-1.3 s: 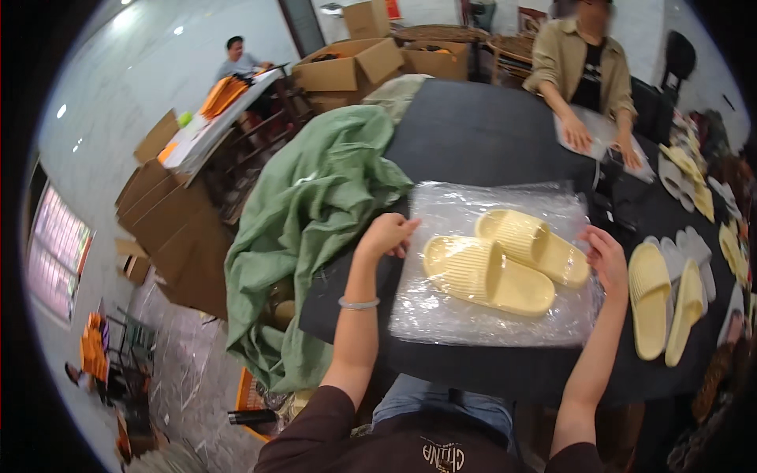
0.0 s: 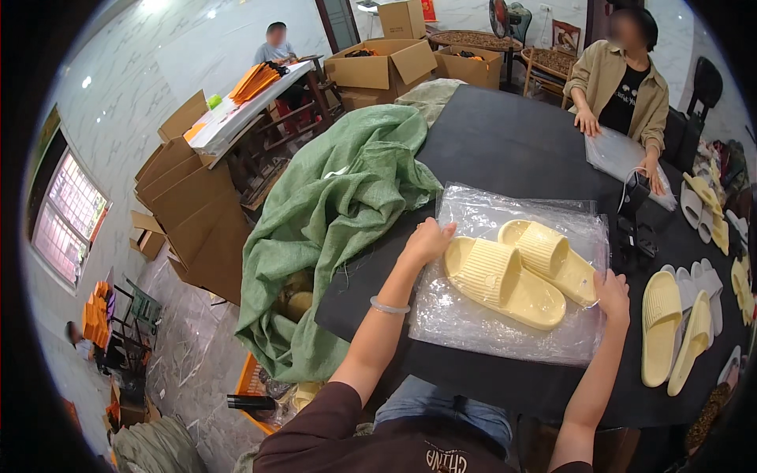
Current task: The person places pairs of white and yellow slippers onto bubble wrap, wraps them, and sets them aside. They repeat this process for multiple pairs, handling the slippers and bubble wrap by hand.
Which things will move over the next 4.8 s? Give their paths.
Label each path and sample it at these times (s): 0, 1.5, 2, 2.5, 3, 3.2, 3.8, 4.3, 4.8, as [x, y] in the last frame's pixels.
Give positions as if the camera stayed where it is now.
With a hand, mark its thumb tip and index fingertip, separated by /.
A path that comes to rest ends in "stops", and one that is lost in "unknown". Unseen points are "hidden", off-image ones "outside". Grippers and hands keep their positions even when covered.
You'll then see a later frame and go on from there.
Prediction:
left hand: [453, 228]/[433, 230] [451, 224]/[437, 221] [454, 230]/[447, 197] [452, 230]/[451, 203] stops
right hand: [597, 274]/[610, 273] [597, 271]/[612, 267] [601, 266]/[608, 265] [602, 266]/[607, 265] [600, 267]/[610, 262] [603, 264]/[612, 255] [592, 257]/[594, 255] [581, 266]/[578, 260] [564, 281]/[562, 267]

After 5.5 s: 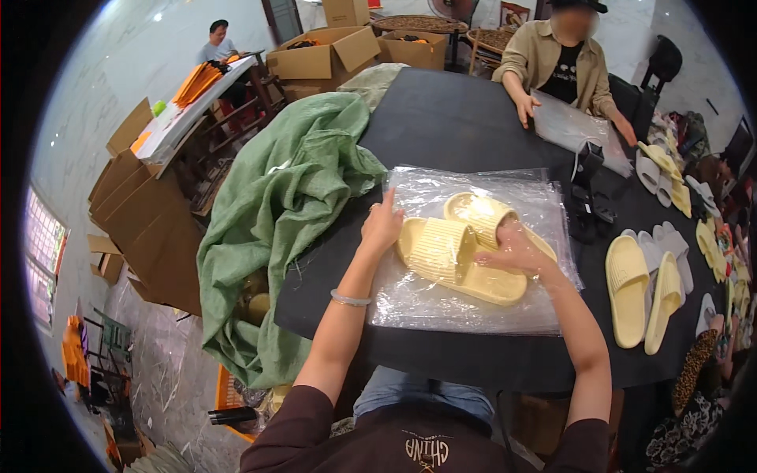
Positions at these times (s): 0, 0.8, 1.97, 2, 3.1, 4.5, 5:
pair of yellow slippers: [475, 248] [653, 219] [509, 248] [516, 246] [522, 242] [628, 289] [624, 285]
left hand: [402, 212]/[389, 188] [407, 210]/[391, 186] [429, 225]/[411, 197] [429, 225]/[411, 197] [416, 218]/[409, 196] stops
right hand: [478, 257]/[484, 224] [649, 209]/[659, 201] [504, 230]/[518, 242] [512, 228]/[526, 240] [512, 222]/[528, 229] [631, 283]/[643, 284] [553, 225]/[554, 206]

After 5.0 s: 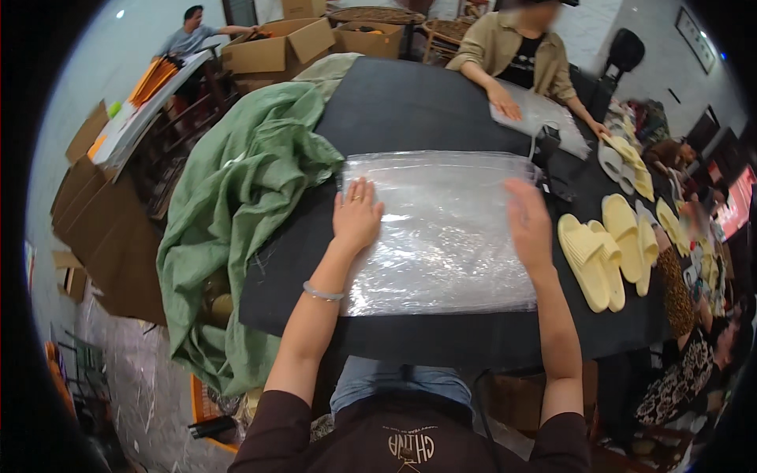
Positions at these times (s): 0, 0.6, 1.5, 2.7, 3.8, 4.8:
pair of yellow slippers: hidden hidden hidden [174, 330] [424, 229] [426, 228]
clear plastic bag: hidden hidden hidden [146, 367] [483, 232] [473, 229]
left hand: [378, 205]/[367, 183] [376, 194]/[365, 174] [235, 288]/[240, 292] [177, 358]/[187, 332] [349, 261]/[349, 240] [371, 210]/[355, 191]
right hand: [516, 204]/[515, 185] [457, 188]/[463, 177] [466, 191]/[471, 177] [463, 188]/[467, 175] [506, 185]/[502, 177] [536, 201]/[519, 201]

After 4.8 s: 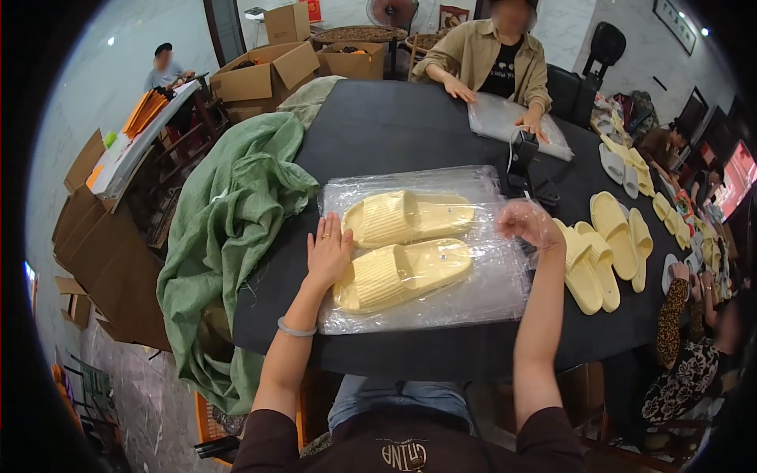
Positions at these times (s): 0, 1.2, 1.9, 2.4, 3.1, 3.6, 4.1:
pair of yellow slippers: [405, 247] [607, 198] [369, 254] [472, 249] [396, 235] [457, 225] [456, 224]
clear plastic bag: [426, 250] [399, 255] [425, 258] [425, 258] [425, 258] [425, 258] [428, 253]
left hand: [349, 234]/[334, 217] [350, 234]/[335, 216] [356, 257]/[355, 235] [367, 247]/[344, 219] [387, 281]/[373, 238] [381, 266]/[358, 230] [335, 189]/[328, 190]
right hand: [508, 211]/[492, 213] [612, 193]/[618, 193] [366, 248]/[380, 249] [463, 241]/[476, 237] [396, 227]/[408, 229] [452, 212]/[467, 214] [452, 214]/[466, 210]

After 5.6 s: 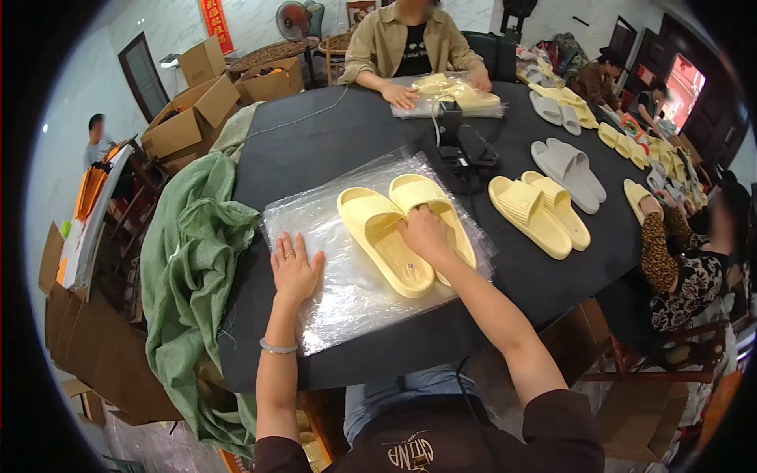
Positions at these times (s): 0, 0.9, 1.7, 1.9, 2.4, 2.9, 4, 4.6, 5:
pair of yellow slippers: [406, 232] [521, 255] [546, 212] stops
right hand: [402, 224]/[413, 216] [517, 251]/[522, 235] [557, 204]/[571, 190] [522, 218]/[525, 186] [482, 284]/[466, 258] [476, 246]/[466, 228] [425, 198]/[435, 194] [440, 209]/[457, 197] [431, 193]/[451, 182]

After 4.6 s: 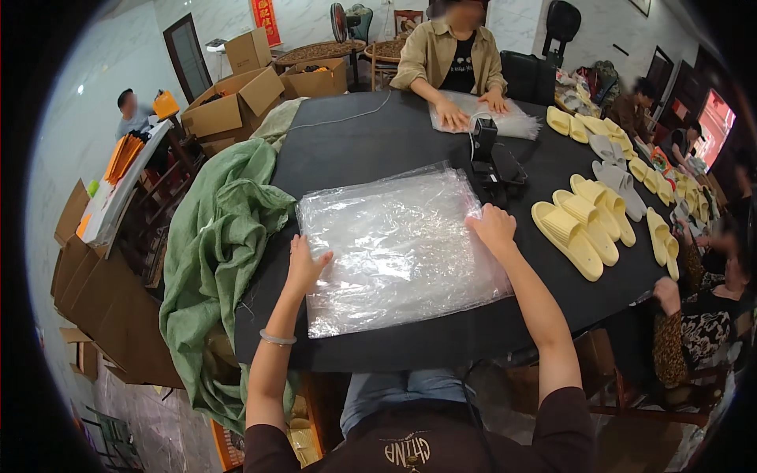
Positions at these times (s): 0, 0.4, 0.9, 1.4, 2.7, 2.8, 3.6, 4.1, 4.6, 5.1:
stack of clear plastic bags: [400, 251] [396, 247] [402, 254] [400, 255] [387, 205] [386, 204] [388, 236] [385, 246] stops
left hand: [329, 255]/[304, 234] [318, 242]/[297, 229] [315, 241]/[293, 236] [325, 233]/[325, 237] [267, 230]/[268, 196] [270, 228]/[268, 195] [294, 200]/[295, 219] [319, 236]/[300, 217] [336, 244]/[319, 226] [260, 297]/[255, 289]
right hand: [466, 220]/[484, 211] [460, 204]/[480, 196] [467, 222]/[488, 216] [463, 230]/[484, 221] [491, 212]/[490, 193] [489, 212]/[487, 195] [456, 202]/[459, 200] [447, 208]/[455, 192] [407, 225]/[406, 215] [418, 215]/[417, 207]

